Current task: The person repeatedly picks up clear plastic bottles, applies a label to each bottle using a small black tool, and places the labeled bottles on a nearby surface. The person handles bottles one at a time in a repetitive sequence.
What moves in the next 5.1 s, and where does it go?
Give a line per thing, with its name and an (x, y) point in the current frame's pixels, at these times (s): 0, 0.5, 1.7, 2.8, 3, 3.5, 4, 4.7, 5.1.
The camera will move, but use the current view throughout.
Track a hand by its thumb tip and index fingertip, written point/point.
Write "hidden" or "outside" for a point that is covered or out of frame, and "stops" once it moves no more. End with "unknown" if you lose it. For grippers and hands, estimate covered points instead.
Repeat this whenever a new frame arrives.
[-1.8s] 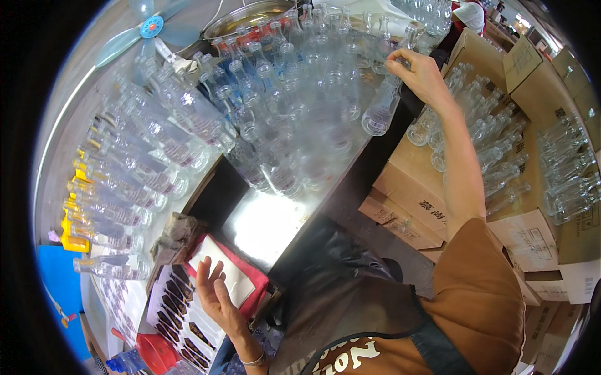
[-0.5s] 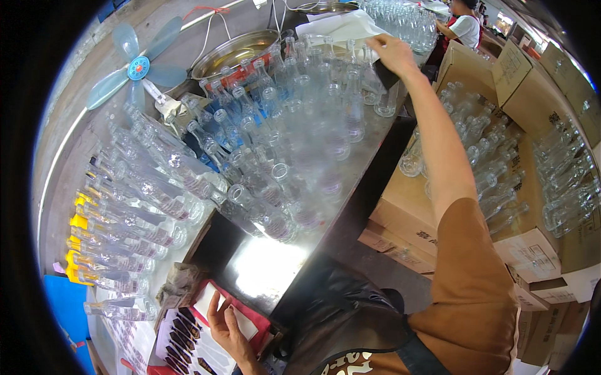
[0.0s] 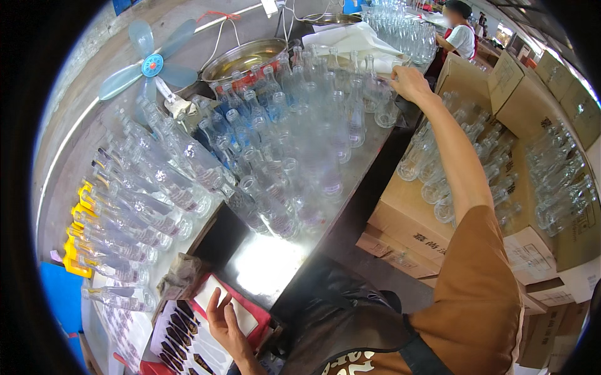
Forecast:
clear bottle: (387, 103) (232, 290) (213, 301) stops
flat black scraper: (406, 106) hidden (276, 308) (284, 293) (285, 293) (244, 297) (246, 302) (262, 306) (265, 307)
black tie-shaped label: (203, 364) (203, 364) (203, 364) (187, 341) (185, 300) (211, 305) stops
left hand: (227, 306)/(216, 292) (257, 314)/(219, 281) (247, 333)/(209, 328) (193, 344)/(192, 338) (203, 315)/(196, 310) (225, 310)/(195, 295) (214, 308)/(186, 293) (233, 317)/(192, 306) (221, 316)/(201, 305)
right hand: (390, 82)/(394, 75) (197, 273)/(198, 237) (246, 297)/(233, 290) (251, 279)/(244, 275) (250, 282)/(243, 277) (197, 285)/(203, 281) (205, 298)/(201, 281) (229, 308)/(210, 281) (224, 308)/(216, 287)

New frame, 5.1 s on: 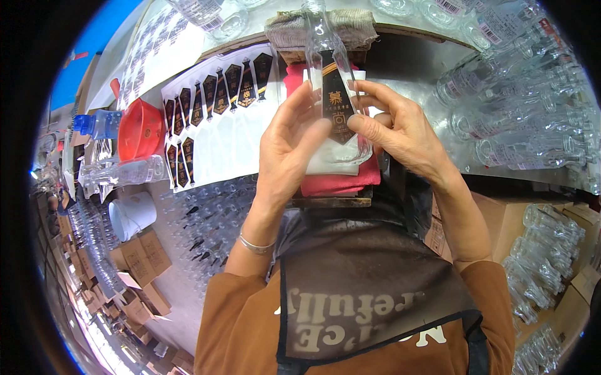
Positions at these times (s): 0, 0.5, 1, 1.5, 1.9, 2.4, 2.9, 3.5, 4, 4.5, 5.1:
flat black scraper: (393, 173) (394, 173) (399, 167) (386, 120) (384, 119) (366, 53) (375, 14) (403, 70) (370, 44) (344, 23) (371, 177)
left hand: (327, 123)/(308, 84) (328, 125)/(309, 85) (323, 124)/(307, 85) (327, 92)/(314, 48) (330, 95)/(318, 51) (334, 93)/(286, 40) (316, 60)/(306, 53) (312, 41)/(325, 59) (319, 50)/(333, 57) (276, 58)/(303, 58) (346, 165)/(296, 88)
right hand: (351, 122)/(354, 88) (355, 118)/(353, 90) (363, 106)/(353, 88) (339, 45)/(340, 70) (341, 45)/(340, 70) (368, 40)/(362, 22) (381, 2)/outside (413, 53)/(403, 39) (378, 35)/(369, 16) (346, 30)/(326, 9) (360, 150)/(338, 141)

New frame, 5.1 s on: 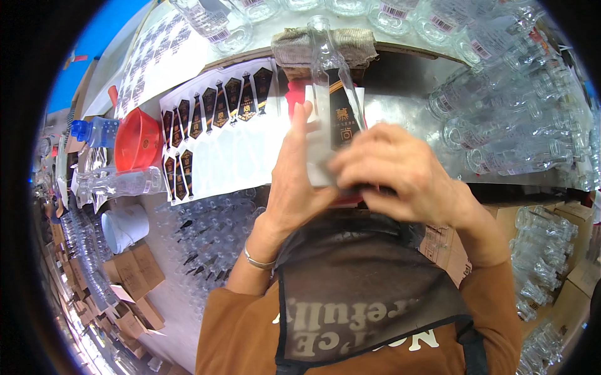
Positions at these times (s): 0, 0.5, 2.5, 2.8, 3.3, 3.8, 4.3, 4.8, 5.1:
flat black scraper: (374, 187) hidden (362, 73) (366, 61) (352, 92) (337, 126) (404, 160) (389, 193) (381, 202)
black tie-shaped label: (343, 116) (343, 118) (347, 119) (344, 118) (337, 86) (337, 86) (338, 113) (336, 106) (329, 106)
left hand: (346, 177)/(300, 103) (345, 177)/(297, 105) (320, 66)/(332, 75) (293, 65)/(313, 71) (269, 118)/(276, 103) (302, 150)/(284, 111) (350, 171)/(286, 100) (346, 165)/(312, 112) (349, 167)/(314, 117)
right hand: (363, 163)/(343, 154) (394, 171)/(380, 161) (375, 56)/(375, 41) (375, 62)/(366, 43) (340, 155)/(328, 152) (349, 118)/(334, 105) (408, 123)/(383, 130) (370, 153)/(372, 136) (365, 159)/(366, 139)

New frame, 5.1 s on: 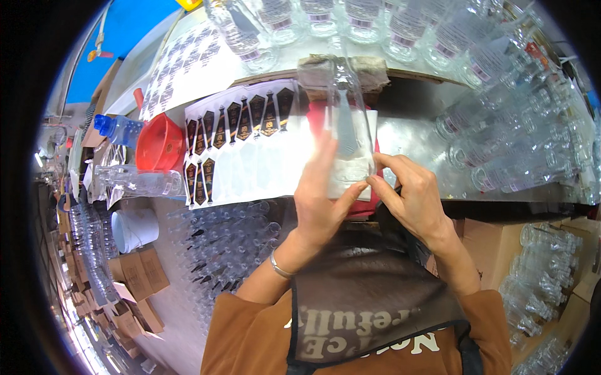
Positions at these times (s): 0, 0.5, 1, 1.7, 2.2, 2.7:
flat black scraper: (390, 216) (416, 199) (417, 192) (429, 201) (407, 196) (388, 184)
clear barcode label: hidden hidden (200, 78) (254, 89) (350, 137) (351, 136)
left hand: (362, 183)/(334, 136) (229, 74)/(203, 60) (206, 77)/(189, 71) (249, 98)/(253, 87) (346, 163)/(352, 139) (345, 147)/(345, 109)
right hand: (377, 176)/(379, 158) (406, 165)/(409, 145) (413, 153)/(415, 137) (425, 164)/(426, 150) (391, 152)/(390, 141) (364, 139)/(367, 125)

